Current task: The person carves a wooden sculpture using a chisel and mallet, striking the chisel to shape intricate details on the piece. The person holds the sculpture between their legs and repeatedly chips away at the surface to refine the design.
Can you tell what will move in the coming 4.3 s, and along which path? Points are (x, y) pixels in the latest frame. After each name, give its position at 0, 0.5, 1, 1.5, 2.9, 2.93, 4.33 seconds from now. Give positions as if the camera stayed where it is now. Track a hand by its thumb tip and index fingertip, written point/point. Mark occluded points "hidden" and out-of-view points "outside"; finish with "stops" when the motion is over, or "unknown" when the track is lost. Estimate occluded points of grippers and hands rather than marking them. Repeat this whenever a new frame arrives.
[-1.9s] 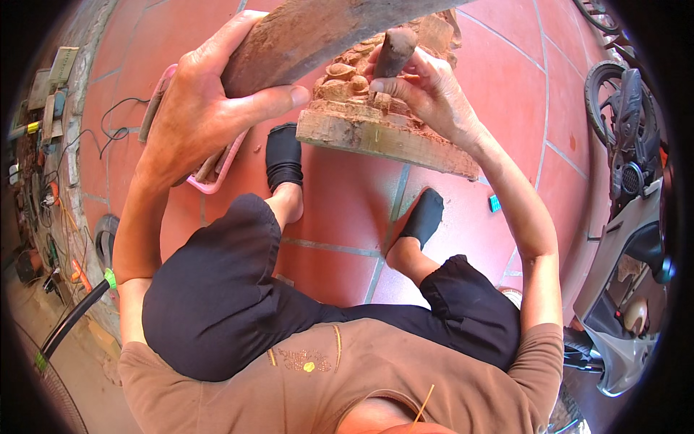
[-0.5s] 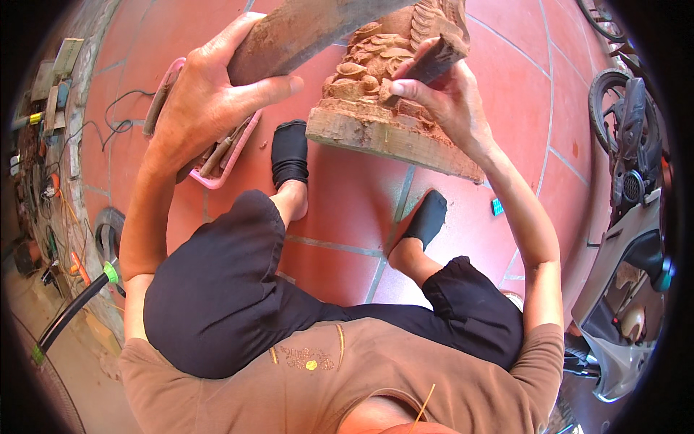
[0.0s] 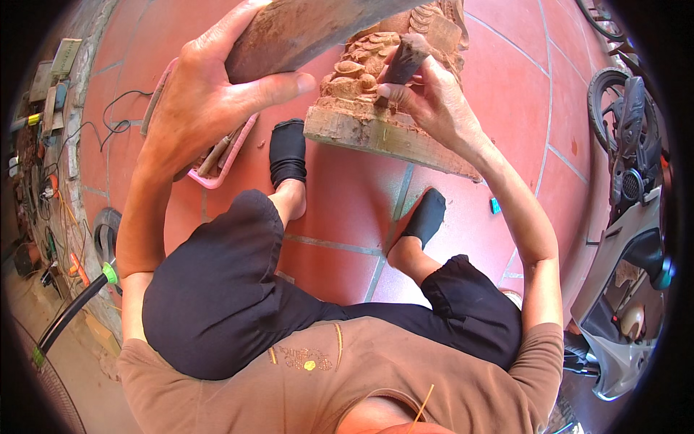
long wooden mallet: (269, 41) (302, 66) (254, 44) (255, 42) (272, 71) stops
dark-handled chisel: (401, 67) (393, 75) (421, 65) (392, 65) (365, 74) stops
left hand: (293, 85)/(285, 23) (302, 103)/(306, 43) (275, 76)/(267, 34) (280, 85)/(267, 22) (284, 106)/(280, 45) (279, 104)/(275, 44) (270, 104)/(271, 54)
right hand: (380, 89)/(388, 57) (380, 92)/(385, 66) (399, 81)/(403, 60) (377, 89)/(377, 65) (354, 89)/(362, 63) (353, 90)/(361, 63) (353, 86)/(357, 66)

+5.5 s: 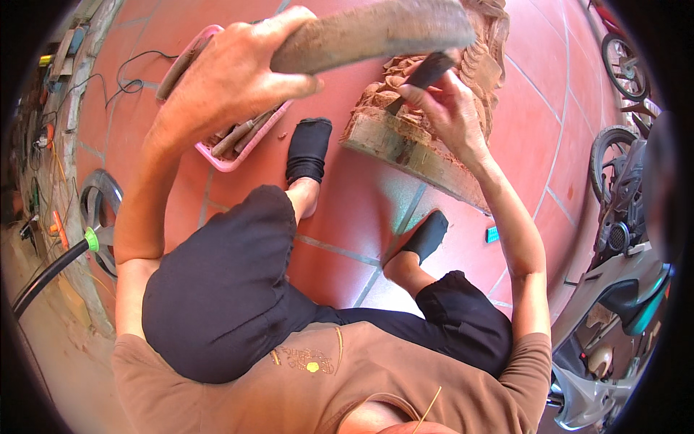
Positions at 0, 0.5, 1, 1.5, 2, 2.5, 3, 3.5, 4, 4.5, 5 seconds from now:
long wooden mallet: (312, 49) (312, 59) (276, 54) (243, 101) (258, 95) (258, 95) (258, 95) (258, 95) (258, 95) (258, 95) (290, 58)
dark-handled chisel: (422, 77) (394, 75) (428, 68) (476, 88) (526, 100) (516, 63) (520, 77) (533, 87) (560, 134) (601, 146) (488, 23)
left hand: (312, 84)/(308, 37) (312, 88)/(310, 38) (290, 83)/(290, 48) (253, 118)/(237, 93) (304, 222)/(306, 215) (335, 209)/(335, 201) (344, 194)/(343, 186) (342, 188)/(342, 177) (294, 162)/(296, 144) (269, 150)/(268, 128) (296, 80)/(293, 61)
right hand: (403, 89)/(408, 74) (385, 86)/(391, 67) (406, 76)/(411, 69) (465, 88)/(461, 77) (515, 99)/(510, 87) (506, 68)/(498, 55) (514, 78)/(509, 68) (523, 89)/(521, 78) (553, 132)/(549, 120) (595, 142)/(590, 125) (475, 30)/(475, 25)

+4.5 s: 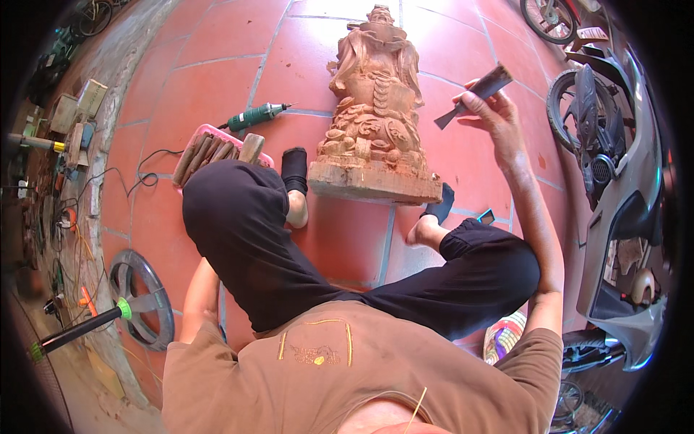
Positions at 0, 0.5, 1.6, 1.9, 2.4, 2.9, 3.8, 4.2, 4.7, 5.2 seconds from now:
long wooden mallet: (249, 152) (262, 137) (289, 98) (285, 97) (288, 93) (286, 101) (283, 98) (275, 103) (280, 103) (278, 110)
dark-handled chisel: (477, 93) (375, 64) (350, 82) (362, 75) (343, 85) (342, 85) (336, 88) (347, 82) (336, 86) (329, 93)
left hand: (260, 204)/(257, 191) (266, 154)/(262, 143) (302, 106)/(292, 81) (300, 105)/(289, 81) (301, 107)/(290, 77) (298, 110)/(288, 86) (298, 107)/(286, 82) (289, 111)/(278, 89) (293, 113)/(284, 91) (290, 119)/(278, 95)
right hand: (465, 95)/(463, 86) (367, 75)/(369, 70) (350, 93)/(354, 84) (356, 88)/(357, 78) (346, 94)/(342, 78) (340, 94)/(344, 85) (336, 99)/(334, 83) (344, 93)/(342, 85) (334, 96)/(330, 85) (330, 103)/(330, 89)

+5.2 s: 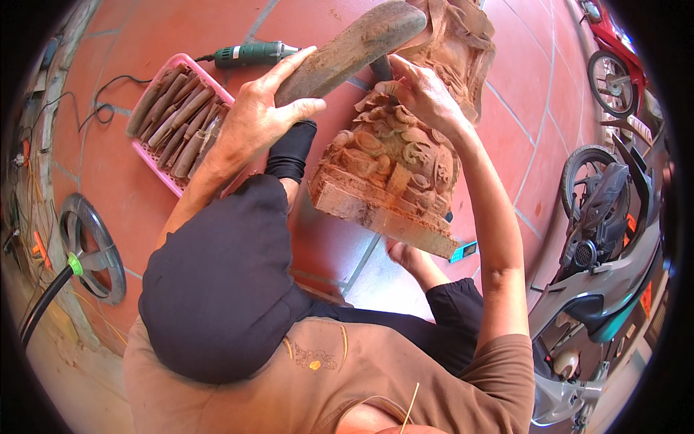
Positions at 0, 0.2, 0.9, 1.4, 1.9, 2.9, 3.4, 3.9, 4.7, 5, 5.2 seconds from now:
long wooden mallet: (304, 84) (291, 72) (296, 77) (300, 87) (284, 72) (276, 73) (282, 85) (277, 80) (261, 86) (279, 86) (288, 85)
dark-handled chisel: (383, 71) (381, 66) (382, 67) (372, 73) (374, 63) (380, 59) (354, 74) (357, 70) (424, 70) (452, 69) (425, 64)
left hand: (318, 104)/(311, 52) (316, 94)/(304, 45) (323, 96)/(310, 46) (314, 107)/(306, 58) (311, 91)/(296, 44) (301, 90)/(289, 44) (300, 101)/(290, 59) (299, 94)/(286, 48) (281, 98)/(272, 61) (294, 104)/(283, 63) (306, 106)/(295, 61)
right hand: (380, 86)/(387, 64) (379, 87)/(386, 65) (380, 86)/(385, 71) (369, 85)/(373, 65) (370, 79)/(374, 63) (370, 77)/(376, 63) (360, 87)/(363, 65) (355, 86)/(358, 70) (408, 79)/(411, 63) (434, 72)/(439, 58) (414, 75)/(415, 54)

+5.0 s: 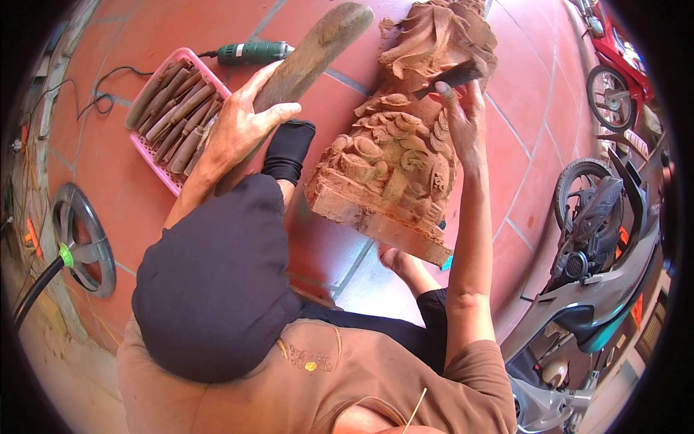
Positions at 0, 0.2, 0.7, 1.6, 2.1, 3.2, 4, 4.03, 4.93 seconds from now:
long wooden mallet: (282, 87) (291, 86) (293, 72) (332, 89) (329, 87) (301, 95) (279, 78) (280, 80) (286, 78)
dark-handled chisel: (453, 79) (427, 72) (395, 70) (411, 87) (412, 84) (380, 78) (404, 61) (404, 61) (389, 58)
left hand: (296, 106)/(287, 65) (308, 108)/(300, 63) (317, 98)/(306, 44) (333, 118)/(342, 52) (342, 121)/(351, 48) (309, 116)/(310, 56) (300, 98)/(290, 52) stops
right hand: (436, 82)/(441, 68) (416, 83)/(418, 62) (401, 87)/(391, 64) (414, 99)/(405, 76) (417, 103)/(408, 80) (393, 84)/(380, 59) (393, 79)/(407, 65) (395, 79)/(408, 65) (382, 78)/(393, 53)

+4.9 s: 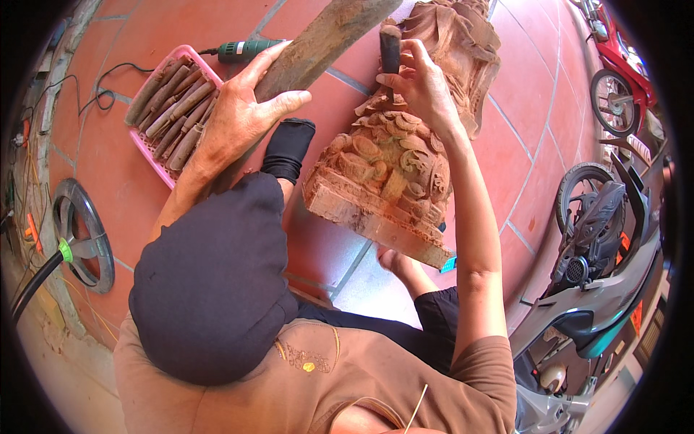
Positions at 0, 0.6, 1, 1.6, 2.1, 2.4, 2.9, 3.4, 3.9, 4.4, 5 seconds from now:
long wooden mallet: (284, 76) (283, 72) (280, 72) (273, 64) (271, 67) (279, 70) (293, 56) (308, 56) (296, 64) (273, 68) (312, 62)
dark-handled chisel: (390, 56) (366, 57) (365, 56) (370, 54) (419, 46) (409, 43) (386, 44) (386, 43) (384, 45) (405, 50) (403, 51)
left hand: (304, 96)/(293, 49) (306, 91)/(291, 46) (303, 88)/(286, 48) (306, 82)/(289, 40) (292, 78)/(282, 42) (301, 80)/(290, 43) (325, 64)/(311, 24) (332, 59)/(318, 24) (324, 50)/(311, 26) (300, 49)/(298, 36) (338, 73)/(332, 26)
right hand: (382, 77)/(395, 52) (363, 78)/(367, 53) (360, 80)/(369, 57) (365, 77)/(370, 55) (390, 61)/(410, 47) (384, 60)/(403, 41) (382, 63)/(396, 42) (381, 63)/(394, 45) (379, 66)/(390, 48) (393, 72)/(406, 53) (390, 72)/(408, 54)

